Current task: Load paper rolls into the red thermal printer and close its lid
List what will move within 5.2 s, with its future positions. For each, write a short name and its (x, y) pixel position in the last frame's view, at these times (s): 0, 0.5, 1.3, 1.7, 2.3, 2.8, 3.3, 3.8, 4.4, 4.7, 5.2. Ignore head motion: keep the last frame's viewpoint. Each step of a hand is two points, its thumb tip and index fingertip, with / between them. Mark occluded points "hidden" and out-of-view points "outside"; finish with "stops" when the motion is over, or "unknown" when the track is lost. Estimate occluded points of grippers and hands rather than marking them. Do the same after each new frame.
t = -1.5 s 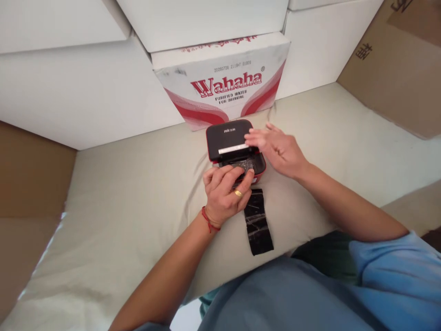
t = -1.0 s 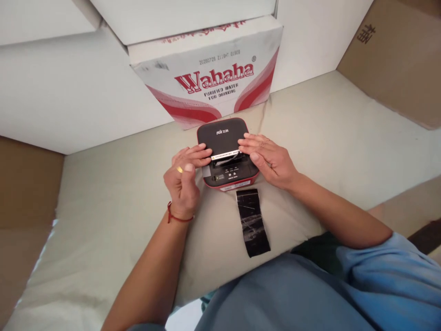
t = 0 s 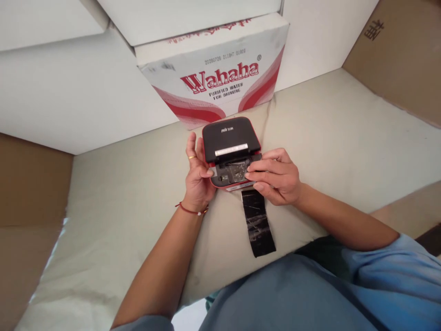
black paper roll with crinkled tail: (236, 171) (236, 171) (285, 178) (309, 182) stops
black paper roll with long tail: (258, 222) (258, 222) (258, 222) (258, 221) (258, 237) (240, 157) (238, 153) (225, 159) (233, 156) (232, 158) (234, 171)
left hand: (212, 165)/(194, 132) (214, 169)/(205, 136) (216, 168)/(206, 136) (215, 169)/(205, 137) (216, 170)/(205, 136) (216, 167)/(207, 135) (217, 166)/(207, 134) (212, 162)/(205, 137) (232, 183)/(243, 175) (232, 185)/(244, 176) (201, 173)/(215, 160)
right hand: (251, 187)/(239, 180) (232, 143)/(238, 150) (294, 158)/(287, 153) (260, 188)/(255, 187) (259, 216)/(255, 210) (236, 141)/(237, 141) (235, 141)/(232, 136) (240, 192)/(227, 177) (257, 88)/(243, 86) (235, 87)/(223, 104) (249, 158)/(234, 151)

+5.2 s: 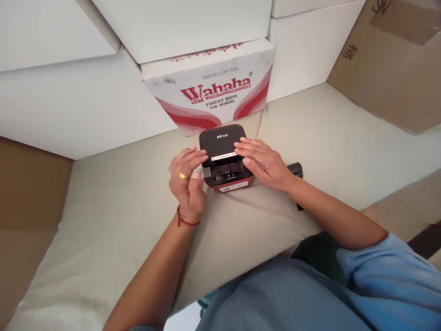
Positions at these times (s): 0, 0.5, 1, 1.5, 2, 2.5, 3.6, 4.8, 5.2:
red thermal printer with black lid: (227, 157) (227, 157) (227, 157) (226, 149) (228, 152) (226, 147) (227, 152) (227, 151) (224, 149)
black paper roll with crinkled tail: (296, 175) (296, 175) (296, 175) (296, 175) (296, 175) (296, 175) (298, 182) (232, 156) (218, 162)
black paper roll with long tail: (227, 170) (227, 170) (227, 170) (227, 170) (225, 159) (215, 173) (250, 229) stops
left hand: (196, 173)/(210, 162) (206, 169)/(206, 164) (209, 171)/(188, 138) (209, 169)/(200, 143) stops
right hand: (241, 160)/(228, 155) (241, 157)/(228, 154) (247, 196)/(232, 186) (230, 143)/(231, 155) (231, 149)/(229, 146) (227, 160)/(227, 151) (294, 170)/(287, 167) (229, 146)/(226, 146) (228, 179)/(218, 172)

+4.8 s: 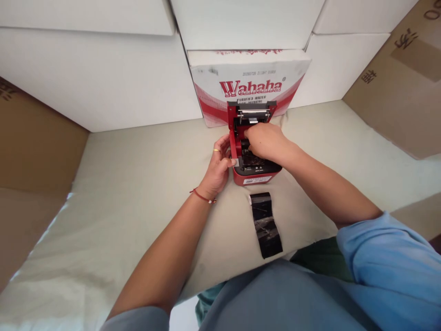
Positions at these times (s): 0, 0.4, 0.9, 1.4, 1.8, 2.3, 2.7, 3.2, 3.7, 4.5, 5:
black paper roll with crinkled tail: (252, 153) (250, 154) (257, 152) (258, 153) (264, 154) (264, 154) (264, 154) (264, 154) (264, 154) (264, 154) (252, 160)
left hand: (236, 162)/(230, 136) (236, 162)/(229, 137) (253, 177)/(262, 168) (253, 178)/(267, 172) (245, 167)/(255, 157) (233, 145)/(237, 145) (237, 172)/(232, 154) (236, 183)/(246, 167) (233, 181)/(236, 158) (233, 181)/(240, 160) (233, 181)/(241, 161)
right hand: (252, 143)/(247, 142) (258, 171)/(247, 164) (273, 182)/(261, 168) (281, 98)/(258, 112) (278, 149)/(259, 149) (272, 178)/(263, 149) (280, 175)/(270, 149) (282, 192)/(273, 158) (280, 189)/(270, 163) (274, 145)/(262, 147) (257, 151)/(253, 151)

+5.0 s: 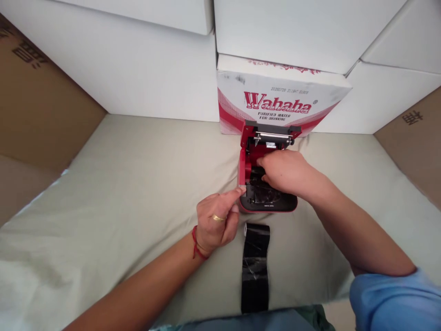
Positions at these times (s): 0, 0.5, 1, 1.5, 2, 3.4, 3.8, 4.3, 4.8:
red thermal printer with black lid: (267, 168) (266, 170) (267, 171) (267, 169) (267, 170) (267, 173) (264, 177) stops
black paper roll with crinkled tail: (260, 182) (318, 236) (319, 254) stops
black paper roll with long tail: (256, 266) (256, 266) (254, 265) (274, 200) (264, 175) (266, 195) stops
left hand: (233, 204)/(247, 188) (234, 203)/(246, 187) (235, 203)/(246, 186) (235, 202)/(248, 187) (234, 201)/(247, 186) (248, 208)/(265, 202) (234, 200)/(243, 172) (237, 189)/(244, 178) (242, 186)/(228, 153)
right hand: (268, 173)/(264, 171) (323, 220)/(320, 212) (259, 241)/(249, 229) (276, 173)/(268, 163) (265, 164)/(261, 159) (309, 133)/(279, 134) (288, 186)/(270, 174) (285, 202)/(269, 184) (271, 223)/(257, 209)

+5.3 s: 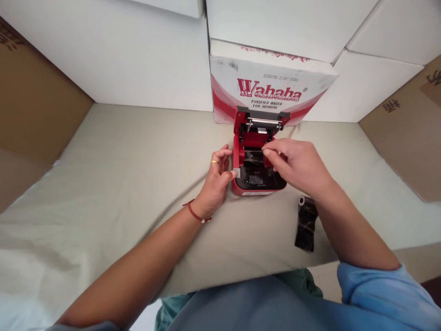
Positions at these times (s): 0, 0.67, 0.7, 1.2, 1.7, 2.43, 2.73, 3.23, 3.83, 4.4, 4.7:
black paper roll with crinkled tail: (307, 222) (307, 222) (307, 222) (307, 222) (306, 222) (313, 194) (262, 165) (260, 163) (254, 163) (258, 166) (261, 175)
black paper roll with long tail: (256, 165) (257, 163) (257, 162) (270, 235) (264, 233) stops
left hand: (237, 172)/(231, 154) (237, 173)/(232, 156) (237, 172)/(232, 156) (236, 172)/(232, 157) (236, 172)/(232, 158) (236, 173)/(232, 160) (237, 173)/(232, 160) (236, 172)/(231, 159) (251, 203)/(264, 190) stops
right hand: (265, 154)/(259, 159) (260, 156)/(258, 152) (261, 156)/(259, 152) (273, 213)/(269, 206) (311, 201)/(303, 198) (309, 196)/(301, 184) (264, 157)/(259, 152) (254, 154)/(248, 147) (273, 204)/(258, 191) (298, 119)/(272, 118) (284, 165)/(268, 163)

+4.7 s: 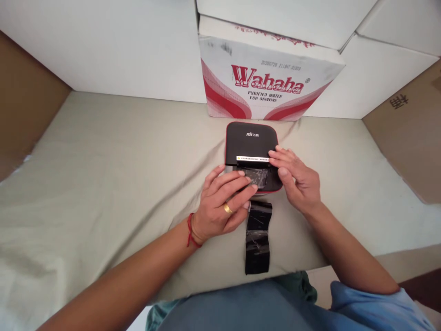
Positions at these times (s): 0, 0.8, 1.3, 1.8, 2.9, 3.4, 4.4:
black paper roll with crinkled tail: (255, 176) (253, 168) (253, 168) (253, 168) (306, 210) (302, 221) (302, 221)
black paper roll with long tail: (258, 236) (258, 236) (258, 236) (258, 236) (258, 236) (255, 238) (249, 159)
left hand: (243, 202)/(261, 190) (225, 171)/(230, 164) (229, 172)/(215, 135) (228, 170)/(222, 148) (230, 169)/(225, 148) stops
right hand: (281, 165)/(264, 162) (278, 181)/(261, 159) (269, 204)/(255, 187) (271, 152)/(263, 163) (312, 193)/(311, 192) (259, 215)/(252, 203) (258, 150)/(253, 148)

